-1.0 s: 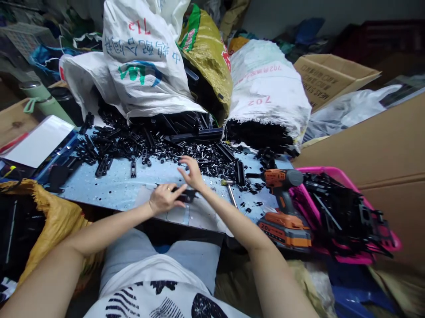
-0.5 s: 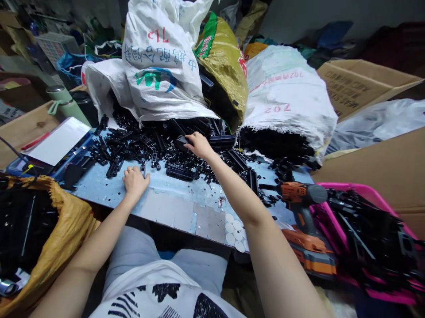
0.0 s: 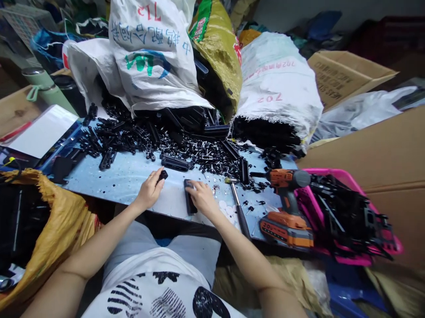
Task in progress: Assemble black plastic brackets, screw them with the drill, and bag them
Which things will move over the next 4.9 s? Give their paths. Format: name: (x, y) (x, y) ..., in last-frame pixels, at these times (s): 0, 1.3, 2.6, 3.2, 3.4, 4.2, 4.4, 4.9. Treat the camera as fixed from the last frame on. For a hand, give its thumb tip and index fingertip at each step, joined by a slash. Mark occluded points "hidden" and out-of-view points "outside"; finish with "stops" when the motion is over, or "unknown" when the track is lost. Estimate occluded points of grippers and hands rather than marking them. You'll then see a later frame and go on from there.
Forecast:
black plastic folding bracket: (190, 197) (186, 188) (181, 190) (175, 196) (180, 196) (173, 198) (173, 196) (181, 198)
short black plastic link: (163, 176) (183, 187) hidden hidden hidden hidden hidden (167, 210)
long black plastic arm: hidden hidden (238, 131) (207, 177) (199, 193) (212, 204) (210, 203) (209, 207)
left hand: (164, 181)/(166, 170) (178, 190)/(183, 181) (176, 193)/(181, 186) (187, 184)/(184, 173) (184, 184)/(182, 180) (189, 208)/(188, 195) (192, 209)/(191, 196) (200, 168)/(201, 169)
right hand: (187, 195)/(184, 190) (183, 193)/(181, 178) (235, 136)/(241, 131) (212, 172)/(197, 177) (193, 202)/(194, 194) (197, 206)/(199, 203) (198, 207)/(200, 202) (209, 174)/(207, 172)

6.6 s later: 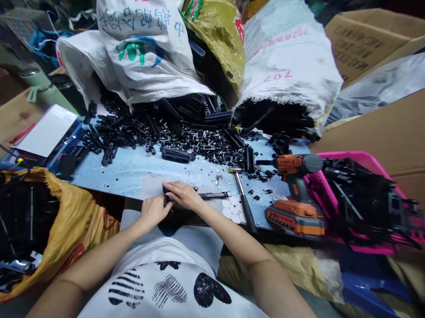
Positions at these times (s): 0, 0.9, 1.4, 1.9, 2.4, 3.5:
black plastic folding bracket: (178, 196) (188, 195) (197, 253) (190, 193) (170, 162) (170, 162)
black plastic folding bracket: hidden hidden hidden hidden (214, 116) (192, 187)
long black plastic arm: (210, 195) (208, 198) (212, 249) hidden hidden hidden
short black plastic link: hidden hidden hidden hidden (202, 142) (177, 193)
left hand: (171, 200)/(163, 203) (188, 207)/(192, 188) (179, 219)/(178, 220) (184, 205)/(186, 183) (206, 147)/(208, 147) (179, 181)/(178, 167)
right hand: (168, 196)/(162, 185) (200, 203)/(199, 190) (221, 259)/(217, 230) (191, 168)/(193, 157) (220, 117)/(221, 113) (192, 177)/(190, 170)

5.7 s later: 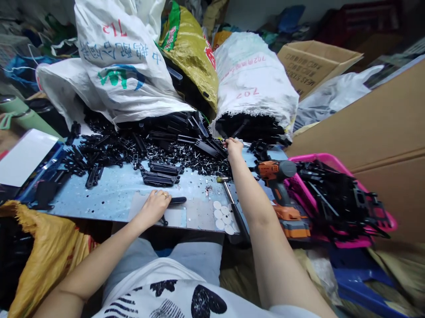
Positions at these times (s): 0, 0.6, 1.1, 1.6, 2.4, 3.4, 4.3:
black plastic folding bracket: (171, 201) (158, 201) (158, 201) (156, 203) (170, 202) (174, 204) (176, 206)
long black plastic arm: (234, 138) (192, 211) (186, 214) (184, 212) (199, 210) (201, 213) (195, 214)
left hand: (163, 202)/(171, 200) (171, 205)/(173, 200) (172, 206)/(176, 199) (178, 221)/(173, 202) (195, 204)/(195, 192) (156, 197)/(160, 199) (157, 202)/(165, 198)
right hand: (225, 134)/(221, 136) (199, 217)/(199, 208) (188, 218)/(193, 212) (186, 218)/(191, 212) (196, 214)/(199, 208) (199, 193)/(200, 190) (193, 205)/(193, 204)

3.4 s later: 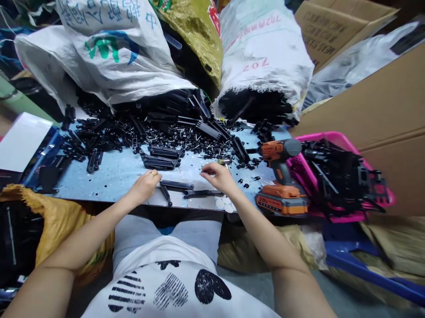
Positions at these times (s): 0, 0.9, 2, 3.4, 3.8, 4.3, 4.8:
black plastic folding bracket: (177, 185) (179, 187) (185, 189) (175, 216) (164, 174) stops
black plastic folding bracket: hidden hidden hidden hidden (159, 118) (205, 166) (193, 193)
short black plastic link: hidden hidden hidden hidden hidden (120, 162) (154, 177)
left hand: (158, 180)/(162, 181) (159, 184)/(167, 181) (190, 198)/(189, 186) (176, 234)/(177, 199) (168, 166)/(163, 155) (134, 151)/(129, 151) (159, 179)/(157, 172)
right hand: (201, 174)/(202, 172) (195, 186)/(195, 185) (198, 197)/(191, 188) (164, 184)/(160, 175) (164, 132)/(164, 127) (209, 176)/(211, 169) (195, 194)/(184, 192)

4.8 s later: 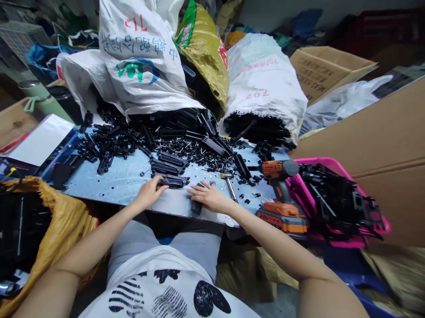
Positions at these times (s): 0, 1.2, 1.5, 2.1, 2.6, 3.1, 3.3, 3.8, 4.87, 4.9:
black plastic folding bracket: (197, 202) (193, 191) (193, 192) (188, 188) (178, 199) (180, 203) (174, 196) (170, 194) stops
short black plastic link: (161, 183) (183, 183) (183, 183) (182, 182) hidden hidden hidden hidden hidden hidden
long black plastic arm: hidden hidden hidden hidden hidden hidden (247, 129) (196, 205) (196, 200) (196, 199)
left hand: (166, 185)/(164, 179) (182, 188)/(186, 179) (182, 188)/(186, 179) (179, 184)/(185, 174) (170, 197)/(167, 182) (180, 206)/(190, 203) (173, 197)/(184, 194) (182, 197)/(186, 191) (184, 205)/(182, 192) (184, 205)/(182, 193)
right hand: (198, 204)/(188, 201) (191, 189)/(186, 175) (193, 189)/(188, 174) (187, 194)/(189, 175) (211, 163)/(212, 155) (243, 134)/(239, 135) (243, 133)/(240, 133) (195, 211)/(199, 207) (192, 203)/(194, 199) (192, 202)/(193, 199)

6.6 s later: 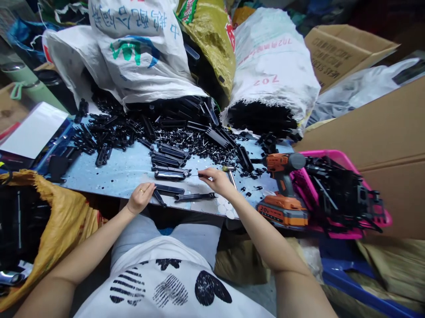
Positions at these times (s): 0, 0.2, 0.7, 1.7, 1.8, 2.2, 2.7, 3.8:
black plastic folding bracket: (169, 189) (169, 190) (173, 194) (180, 196) (180, 195) (198, 242) (182, 203) (160, 174)
long black plastic arm: (195, 196) (195, 196) (192, 197) (207, 195) (207, 195) (213, 242) hidden hidden
left hand: (153, 189)/(155, 184) (153, 192)/(156, 186) (172, 201)/(177, 189) (176, 185)/(168, 190) (176, 185)/(168, 191) (182, 225)/(174, 220) (181, 213)/(179, 194) (140, 142)/(143, 142)
right hand: (201, 178)/(196, 175) (189, 188)/(184, 186) (186, 199)/(180, 191) (179, 202)/(179, 187) (180, 203)/(179, 188) (219, 233)/(213, 227) (174, 176)/(171, 170) (213, 141)/(215, 133)

